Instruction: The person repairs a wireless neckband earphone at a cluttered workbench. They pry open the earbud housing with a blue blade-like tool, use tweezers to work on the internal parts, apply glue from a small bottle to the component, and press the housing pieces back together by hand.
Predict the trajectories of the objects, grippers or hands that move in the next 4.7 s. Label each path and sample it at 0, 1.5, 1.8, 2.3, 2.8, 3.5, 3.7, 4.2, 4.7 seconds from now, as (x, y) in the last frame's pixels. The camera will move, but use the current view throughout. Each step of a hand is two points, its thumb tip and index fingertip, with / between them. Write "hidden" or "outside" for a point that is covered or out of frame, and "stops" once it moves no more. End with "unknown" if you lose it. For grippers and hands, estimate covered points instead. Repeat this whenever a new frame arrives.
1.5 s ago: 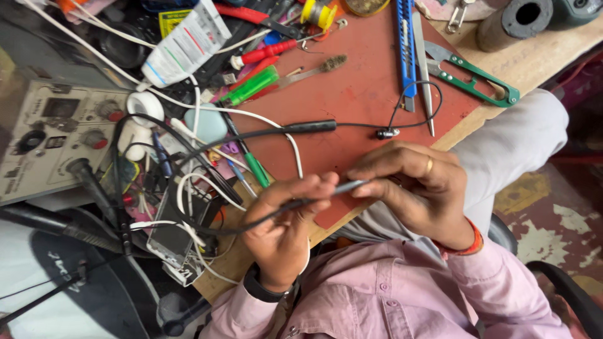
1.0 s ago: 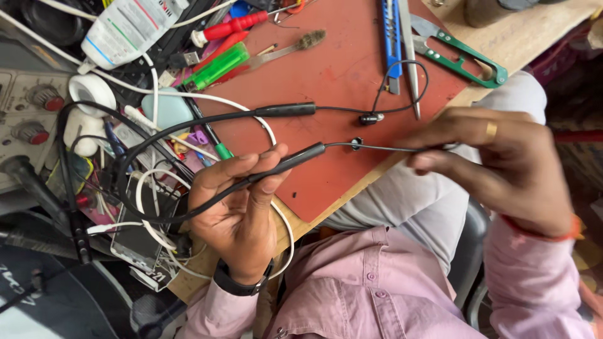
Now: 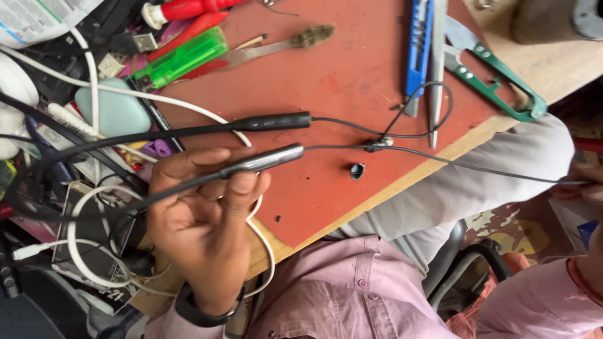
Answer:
black neckband earphone: (240, 124) (223, 156) (216, 149) (210, 148) (197, 158) (185, 170) (205, 145) (242, 113) (261, 110)
left hand: (249, 172)/(222, 160) (353, 236)/(365, 225) (364, 235)/(361, 222) (354, 229)/(354, 213) (335, 231)/(335, 219) (325, 239)/(327, 226) (350, 227)/(353, 214) (404, 205)/(403, 196) (412, 209)/(405, 194)
right hand: (563, 202)/(547, 192) (437, 66)/(441, 62) (422, 63)/(425, 60) (425, 83)/(428, 81) (448, 125)/(447, 125) (447, 99)/(444, 100) (467, 70)/(456, 69) (597, 187)/(577, 133) (493, 121)/(481, 102)

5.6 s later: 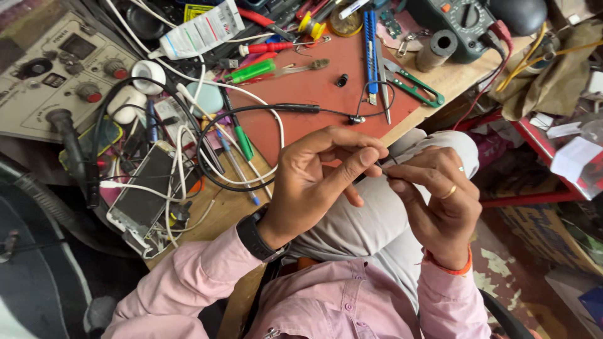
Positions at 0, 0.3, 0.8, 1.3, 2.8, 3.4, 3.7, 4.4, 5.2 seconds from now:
hollow earbud housing shell: (339, 133) (339, 133) (339, 133) hidden (352, 170) (347, 167) (345, 168) stops
left hand: (366, 158)/(375, 147) (332, 156)/(340, 147) (335, 169)/(342, 164) (337, 164)/(347, 143) (346, 181)/(346, 163) (343, 177)/(337, 152) (341, 182)/(329, 150) (337, 188)/(322, 154) (336, 186)/(320, 152)
right hand: (387, 180)/(395, 170) (382, 177)/(391, 173) (362, 193)/(373, 188) (411, 181)/(416, 175) (383, 168)/(387, 167) (380, 173)/(390, 156) (373, 178)/(392, 160) (367, 176)/(381, 156) (369, 175)/(385, 156)

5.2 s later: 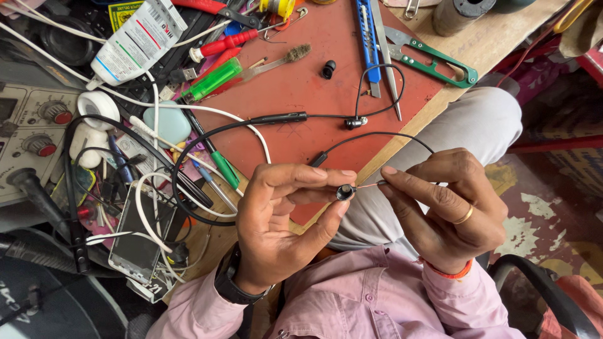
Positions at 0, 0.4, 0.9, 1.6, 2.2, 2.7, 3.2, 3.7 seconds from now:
hollow earbud housing shell: (345, 192) (344, 192) (349, 194) (353, 195) (359, 201) (363, 203) (361, 202) hidden
left hand: (339, 205)/(313, 172) (339, 205)/(313, 172) (343, 207)/(319, 175) (349, 205)/(328, 175) (359, 208)/(332, 190) (359, 211)/(324, 190) (356, 209)/(328, 184) (364, 216)/(348, 182)
right hand: (380, 182)/(398, 166) (378, 183)/(396, 167) (370, 191)/(386, 172) (374, 194)/(375, 172) (365, 201)/(378, 183) (368, 204)/(381, 188) (362, 201)/(377, 188) (354, 204)/(371, 194)

